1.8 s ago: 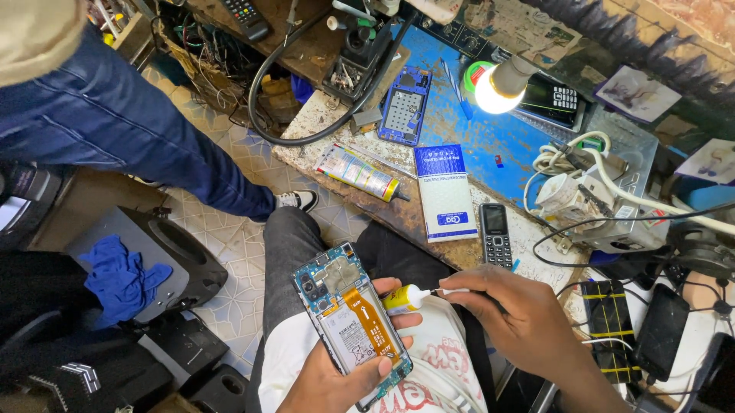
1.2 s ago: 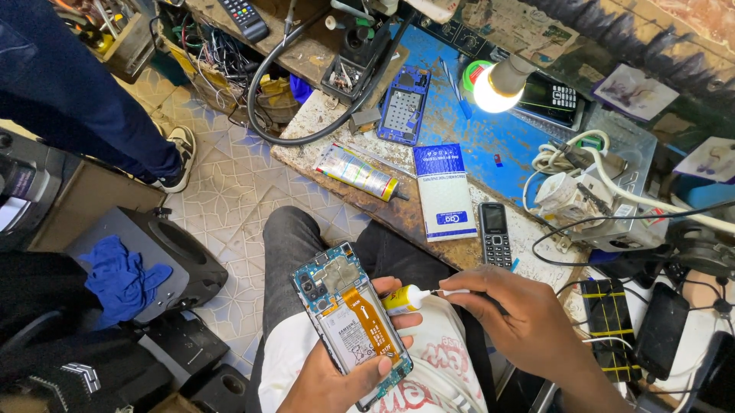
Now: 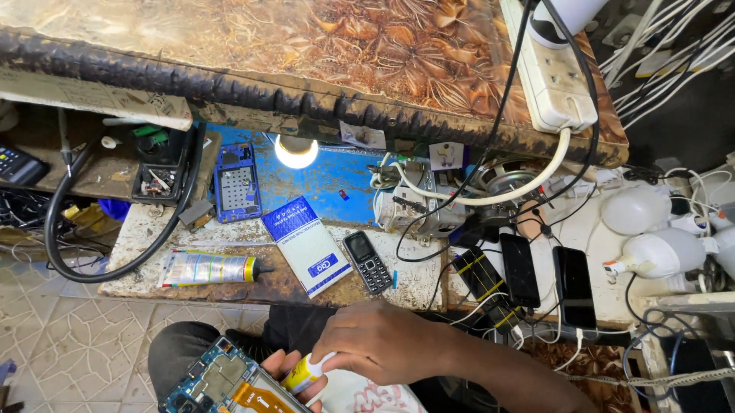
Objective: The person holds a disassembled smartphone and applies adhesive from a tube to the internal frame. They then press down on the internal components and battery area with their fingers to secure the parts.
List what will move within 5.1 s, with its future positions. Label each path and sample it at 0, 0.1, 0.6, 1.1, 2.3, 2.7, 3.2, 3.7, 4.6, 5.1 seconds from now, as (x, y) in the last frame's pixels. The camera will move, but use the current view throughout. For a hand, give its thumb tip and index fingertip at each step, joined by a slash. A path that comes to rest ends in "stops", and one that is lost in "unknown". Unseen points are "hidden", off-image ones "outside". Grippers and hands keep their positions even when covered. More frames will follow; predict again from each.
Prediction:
disassembled smartphone: (243, 389) (243, 387) (252, 389) (185, 401) (161, 395) (172, 393) (177, 392) (179, 390) (180, 390) (165, 397)
yellow adhesive tube: (301, 375) (301, 370) (309, 370) (308, 268) (287, 250) stops
white adhesive tube cap: (327, 358) (328, 347) (341, 309) (350, 281) (302, 285) stops
left hand: (276, 388)/(282, 355) (275, 387)/(284, 353) (278, 380)/(291, 348) (229, 407)/(218, 336) (177, 399)/(187, 330) (181, 385)/(194, 332) (181, 383)/(202, 328) (186, 381)/(206, 329) (188, 380)/(210, 327) (174, 392)/(197, 326)
right hand: (323, 369)/(314, 357) (317, 360)/(326, 350) (321, 339)/(357, 348) (349, 277)/(340, 301) outside/(216, 397) outside/(218, 401) outside/(221, 404) outside/(221, 406) outside/(223, 410) outside/(224, 408)

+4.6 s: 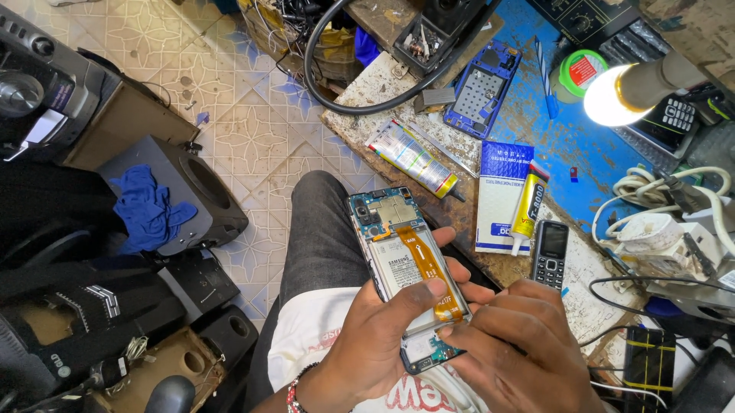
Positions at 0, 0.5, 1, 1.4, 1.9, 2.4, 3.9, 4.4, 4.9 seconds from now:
left hand: (440, 284)/(451, 237) (446, 297)/(452, 232) (433, 297)/(444, 226) (436, 304)/(445, 230) (433, 298)/(446, 234) (435, 294)/(446, 235) (464, 353)/(452, 224) (436, 348)/(446, 227) (336, 242)/(453, 224)
right hand: (451, 358)/(448, 333) (456, 368)/(458, 336) outside outside/(467, 358) (433, 393)/(449, 337) (442, 384)/(445, 345) (459, 347)/(457, 347) outside/(541, 335) (474, 367)/(486, 325)

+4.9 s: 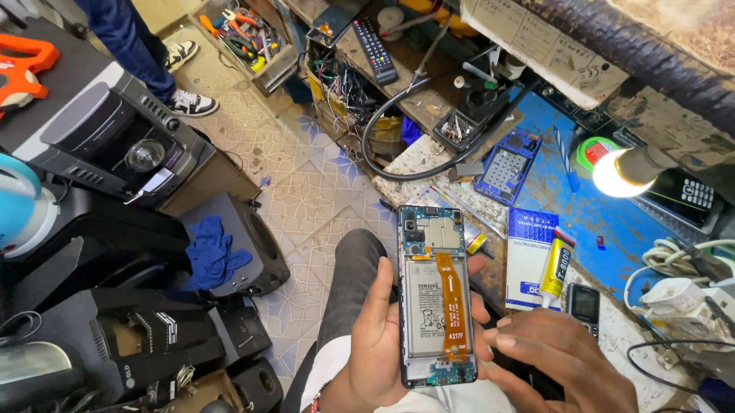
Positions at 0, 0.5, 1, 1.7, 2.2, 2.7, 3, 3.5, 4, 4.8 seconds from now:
disassembled smartphone: (436, 295) (426, 302) (435, 308) (438, 293) (444, 290) (446, 292) (443, 287) (443, 283) (450, 278) (467, 279)
left hand: (388, 262)/(478, 258) (369, 271)/(459, 263) (376, 279)/(468, 263) (389, 293)/(449, 273) (459, 351)/(456, 275) (464, 360)/(461, 279) (461, 357)/(462, 281) (459, 345)/(461, 277) (474, 325)/(471, 269) (478, 327)/(486, 268)
right hand: (494, 373)/(503, 332) (472, 396)/(488, 355) (471, 402)/(465, 353) (454, 386)/(456, 362) (451, 371)/(456, 362) (450, 364)/(451, 369) (457, 358)/(461, 364) (466, 379)/(460, 349) (458, 369)/(468, 333) (483, 335)/(482, 327)

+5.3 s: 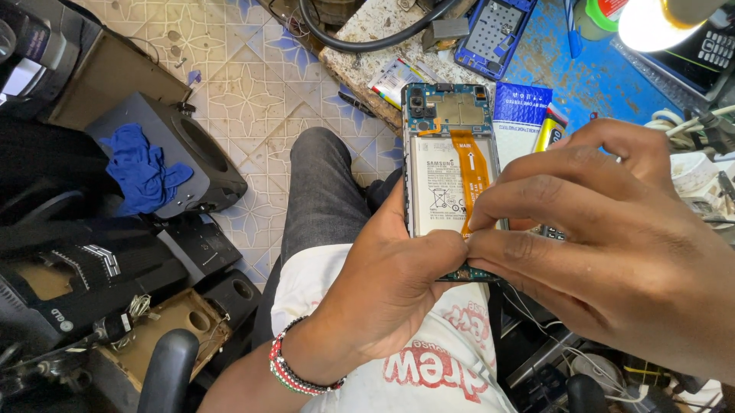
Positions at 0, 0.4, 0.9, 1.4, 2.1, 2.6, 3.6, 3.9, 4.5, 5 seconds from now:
left hand: (473, 250)/(474, 166) (470, 252)/(472, 169) (458, 259)/(484, 181) (463, 259)/(495, 185) (476, 253)/(488, 174) (485, 260)/(478, 168) (479, 255)/(479, 171) (477, 249)/(477, 173) (475, 258)/(477, 169) (482, 256)/(477, 167)
right hand: (485, 258)/(472, 252) (480, 266)/(467, 255) (487, 303)/(473, 248) (488, 295)/(476, 243) (481, 302)/(474, 248) (494, 276)/(481, 253) (513, 305)/(515, 274) (487, 316)/(495, 246) (483, 305)/(482, 260) (480, 288)/(485, 273)

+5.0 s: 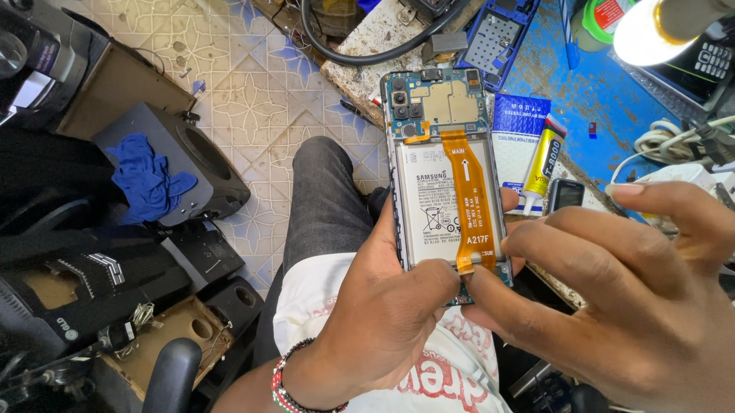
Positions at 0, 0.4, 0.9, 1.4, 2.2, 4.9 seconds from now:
disassembled smartphone: (446, 187) (448, 191) (445, 194) (445, 200) (452, 198) (462, 205)
left hand: (478, 268)/(474, 179) (479, 272)/(482, 184) (488, 270)/(487, 192) (490, 275)/(483, 192) (490, 278)/(483, 194) (455, 245)/(502, 192)
right hand: (477, 299)/(481, 284) (500, 297)/(494, 269) (504, 282)/(476, 277) (485, 292)/(481, 280) (491, 298)/(486, 276) unknown

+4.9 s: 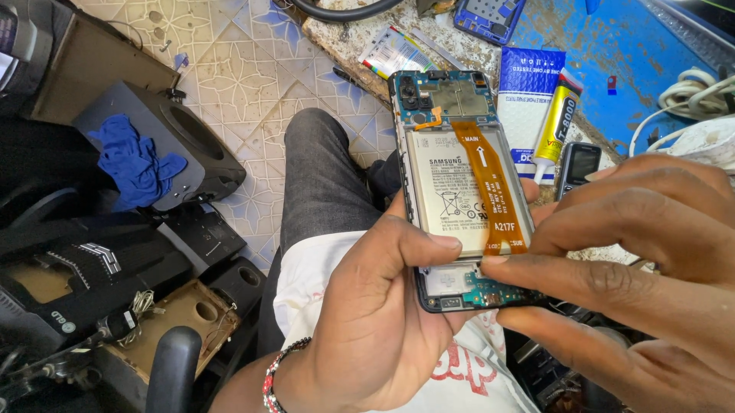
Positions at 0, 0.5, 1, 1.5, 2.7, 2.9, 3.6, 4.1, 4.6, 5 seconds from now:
disassembled smartphone: (463, 189) (461, 195) (456, 199) (452, 214) (445, 213) (442, 214) (430, 212) (426, 210) stops
left hand: (454, 241)/(511, 170) (454, 246)/(518, 181) (452, 237)/(521, 187) (447, 224)/(514, 205) (450, 231)/(526, 204) (449, 233)/(513, 202) (477, 271)/(502, 194) (493, 286)/(497, 188) (500, 298)/(492, 184) (500, 295)/(492, 186)

